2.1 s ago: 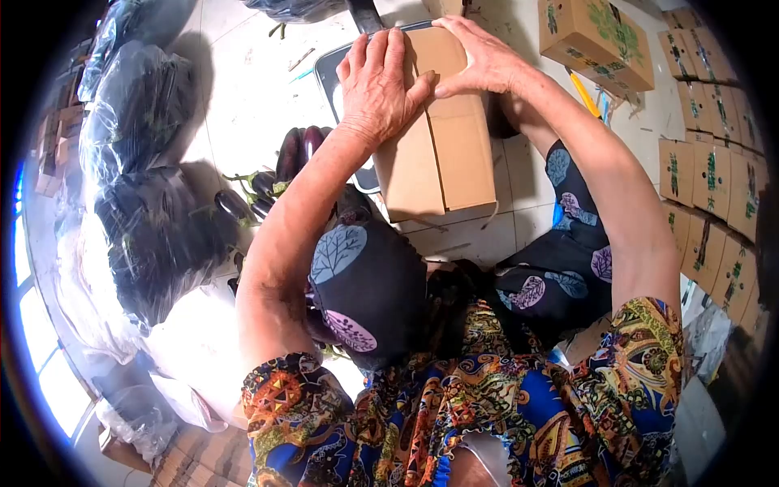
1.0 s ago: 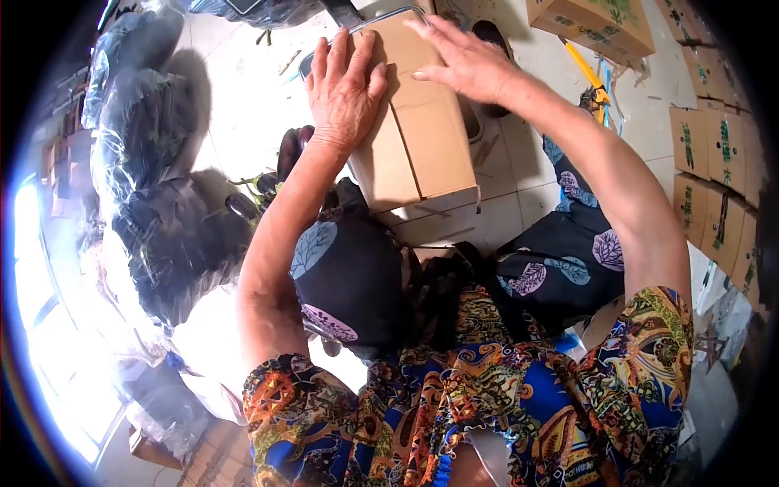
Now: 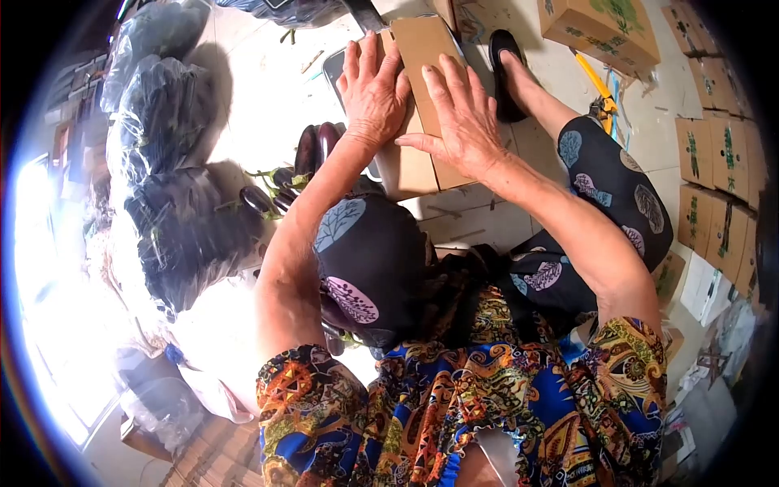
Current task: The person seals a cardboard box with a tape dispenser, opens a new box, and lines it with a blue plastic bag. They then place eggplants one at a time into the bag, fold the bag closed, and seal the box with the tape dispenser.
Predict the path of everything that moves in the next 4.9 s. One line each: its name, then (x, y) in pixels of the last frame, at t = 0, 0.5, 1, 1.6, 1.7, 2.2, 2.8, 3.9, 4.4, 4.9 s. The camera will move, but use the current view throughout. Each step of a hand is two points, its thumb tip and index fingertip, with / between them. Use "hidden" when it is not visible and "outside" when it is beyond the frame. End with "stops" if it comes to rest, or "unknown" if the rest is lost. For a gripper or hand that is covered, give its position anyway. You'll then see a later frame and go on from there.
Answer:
cardboard box with green print: (420, 110) (420, 109) (424, 105) (437, 114) (441, 115) (441, 118) (455, 108) (437, 103) (441, 138) (419, 116)
yellow tape dispenser: (601, 110) (601, 110) (601, 110) (601, 110) (601, 110) (601, 110) (601, 110) (596, 42) (436, 73) (427, 82)
left hand: (405, 75)/(399, 42) (407, 74)/(399, 40) (418, 49)/(404, 20) (433, 45)/(422, 27) (436, 45)/(426, 25) (431, 44)/(425, 26) (435, 40)/(438, 29) (425, 34)/(423, 28) (425, 50)/(418, 44) (309, 72)/(356, 91)
right hand: (403, 145)/(428, 67) (409, 141)/(439, 70) (420, 125)/(444, 73) (437, 124)/(457, 34) (442, 129)/(460, 37) (436, 105)/(448, 21) (463, 90)/(471, 24) (614, 68)/(598, 35) (433, 108)/(436, 52) (427, 119)/(423, 62)

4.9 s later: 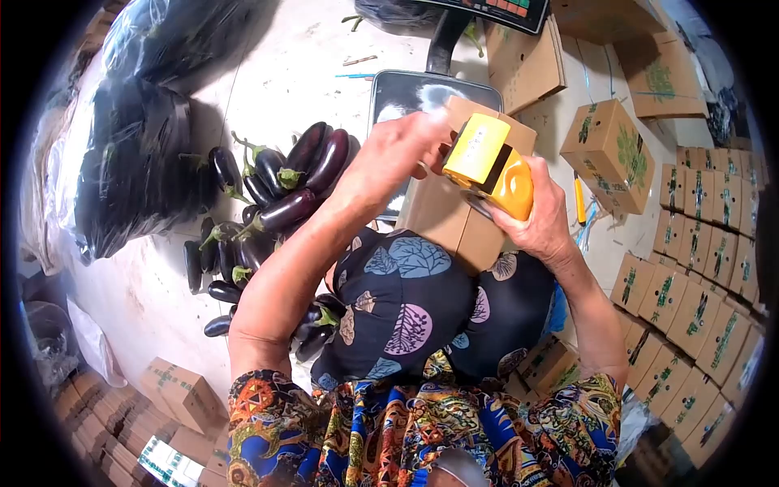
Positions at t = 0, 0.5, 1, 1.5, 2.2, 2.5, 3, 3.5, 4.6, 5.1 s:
cardboard box with green print: (460, 195) (460, 195) (460, 195) (460, 195) (460, 195) (464, 179) (488, 178) (496, 190) (491, 195) (500, 195)
yellow tape dispenser: (491, 167) (462, 169) (450, 174) (493, 194) (520, 209) (518, 210) (509, 214) (501, 214) (532, 223) (526, 223)
left hand: (444, 110)/(449, 147) (417, 134)/(422, 147) (334, 133)/(333, 150) (371, 150)/(367, 162) (382, 147)/(379, 159) (417, 166)/(409, 163) (513, 140)/(517, 100) (507, 135)/(517, 123) (510, 140)/(507, 134) (517, 134)/(501, 128)
right hand: (484, 203)/(513, 160) (470, 203)/(491, 156) (467, 209)/(480, 163) (510, 221)/(519, 180) (527, 232)/(539, 193) (525, 231)/(537, 192) (533, 238)/(547, 192) (531, 236)/(546, 194) (553, 246)/(566, 208) (546, 244)/(556, 207)

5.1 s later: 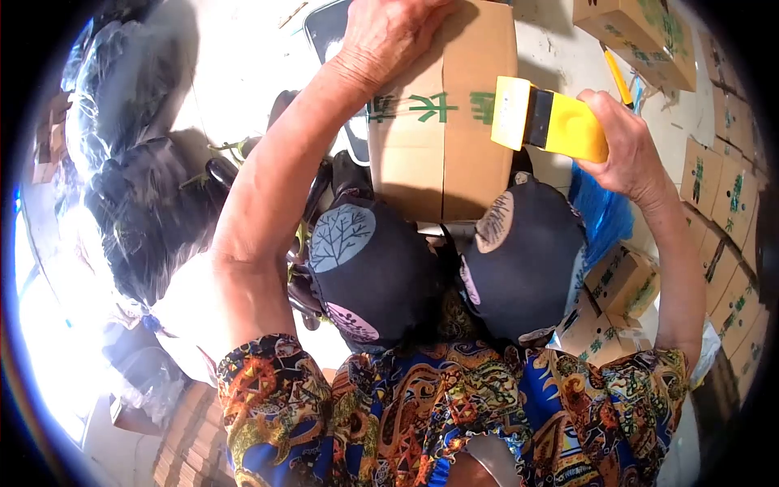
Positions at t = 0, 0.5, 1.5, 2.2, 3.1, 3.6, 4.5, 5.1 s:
cardboard box with green print: (442, 112) (441, 106) (417, 98) (414, 97) (417, 89) (391, 78) (369, 79) (368, 73)
yellow tape dispenser: (548, 122) (547, 126) (401, 90) (520, 122) (424, 60) (525, 111) (501, 110) (567, 132)
left hand: (464, 9)/(434, 10) outside (361, 65)/(347, 44) (348, 61)/(355, 65) (372, 9)/(363, 9) (343, 8)/(344, 22) (308, 9)/(312, 33) (292, 14)/(305, 27)
right hand: (580, 149)/(577, 95) (559, 149)/(567, 110) (438, 122)/(448, 65) (526, 144)/(543, 111) (466, 94)/(492, 48) (532, 139)/(559, 110) (526, 139)/(532, 105) (571, 145)/(575, 116)

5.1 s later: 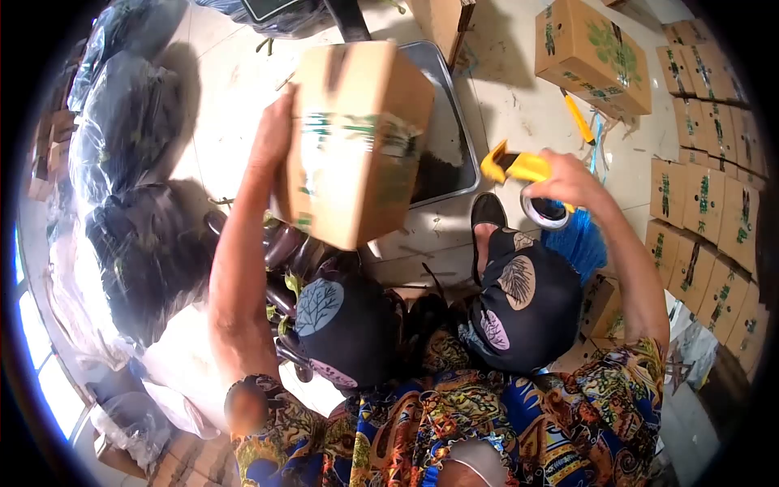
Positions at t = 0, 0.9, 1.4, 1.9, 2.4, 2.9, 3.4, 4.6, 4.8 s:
cardboard box with green print: (353, 140) (411, 213) (425, 147) (439, 158) (437, 157) (437, 157) (437, 157) (438, 156) (427, 158)
yellow tape dispenser: (526, 180) (418, 134) (566, 149) (537, 162) (514, 135) (486, 136) (465, 136) (501, 150) (495, 151)
left hand: (292, 87)/(300, 97) (329, 216)/(355, 218) (316, 124)/(313, 109) (401, 116)/(377, 95) (331, 110)/(361, 97) (304, 134)/(317, 150) (246, 145)/(253, 157) (336, 112)/(336, 100) (322, 99)/(351, 90)
right hand: (529, 192)/(533, 165) (399, 130)/(399, 123) (575, 154)/(544, 156) (534, 169)/(522, 144) (487, 203)/(502, 135) (448, 207)/(448, 138) (411, 192)/(409, 136) (410, 189)/(400, 135) (413, 184)/(404, 134)

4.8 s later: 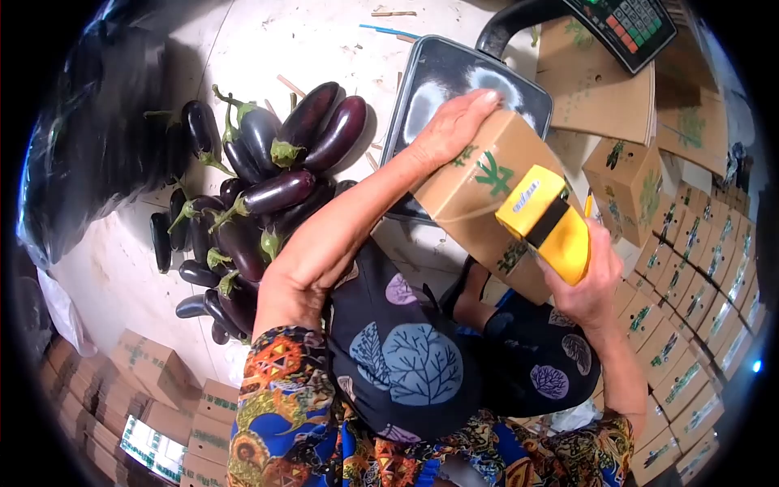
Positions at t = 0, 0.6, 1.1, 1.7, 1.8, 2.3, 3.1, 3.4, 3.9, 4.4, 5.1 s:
cardboard box with green print: (493, 195) (504, 202) (519, 218) (508, 218) (508, 218) (512, 219) (531, 242) (523, 231) (512, 225) (570, 281) (568, 396)
yellow tape dispenser: (544, 223) (512, 203) (541, 254) (493, 243) (489, 245) (527, 253) (566, 221) stops
left hand: (496, 97)/(500, 101) (522, 118)/(507, 99) (526, 121)/(510, 102) (515, 108)/(494, 88) (514, 107)/(494, 87) (517, 110)/(500, 92) (550, 217)/(565, 175) (571, 273)/(599, 243) (495, 129)/(476, 111) (581, 196)/(556, 198) (557, 396)/(568, 374)
right hand: (545, 253)/(578, 219) (567, 278)/(604, 248) (568, 296)/(596, 278) (511, 270)/(550, 252) (508, 272)/(543, 255) (528, 270)/(533, 260) (600, 238)/(564, 206) (585, 224)/(557, 198) (536, 218)/(519, 206) (574, 290)/(562, 272) (574, 404)/(567, 396)

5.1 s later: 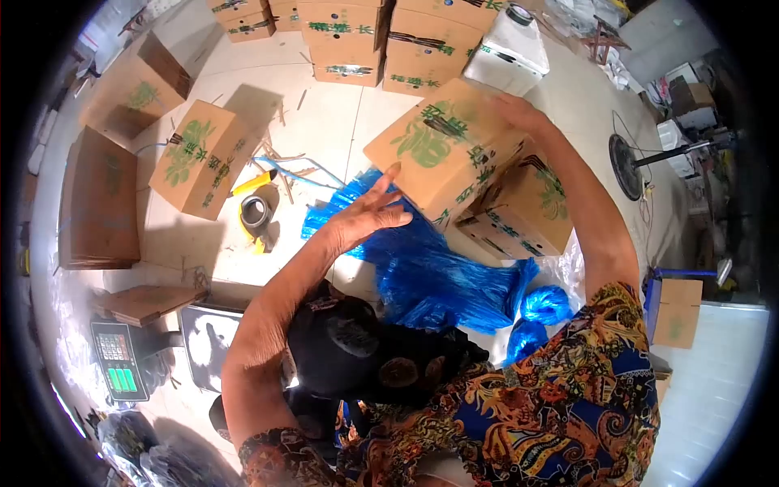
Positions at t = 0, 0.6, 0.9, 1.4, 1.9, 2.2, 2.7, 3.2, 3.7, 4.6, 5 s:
cardboard box with green print: (444, 149) (476, 135) (479, 135) (426, 180) (426, 180) (426, 180) (426, 180) (426, 180) hidden hidden hidden
foldable brown cardboard carton: (152, 301) (152, 301) (152, 301) (152, 301) (152, 301) (150, 294) (188, 276) (122, 256) (214, 404) (219, 370) (239, 364)
left hand: (413, 220)/(401, 170) (396, 183)/(394, 165) (318, 236)/(318, 224) (169, 333)/(164, 331) (131, 330)/(140, 329) (132, 336)/(140, 334) (141, 348)/(142, 347) (163, 409)/(164, 396) (148, 475)/(142, 465) (201, 472)/(202, 473) (220, 441)/(221, 443)
right hand: (484, 99)/(480, 107) (392, 168)/(406, 160) (421, 152)/(424, 139) (302, 238)/(298, 225) (123, 328)/(137, 311) (127, 327)/(132, 314) (175, 307)/(174, 292) (163, 322)/(175, 315) (204, 458)/(203, 442) (174, 413)/(175, 398) (177, 435)/(175, 427)

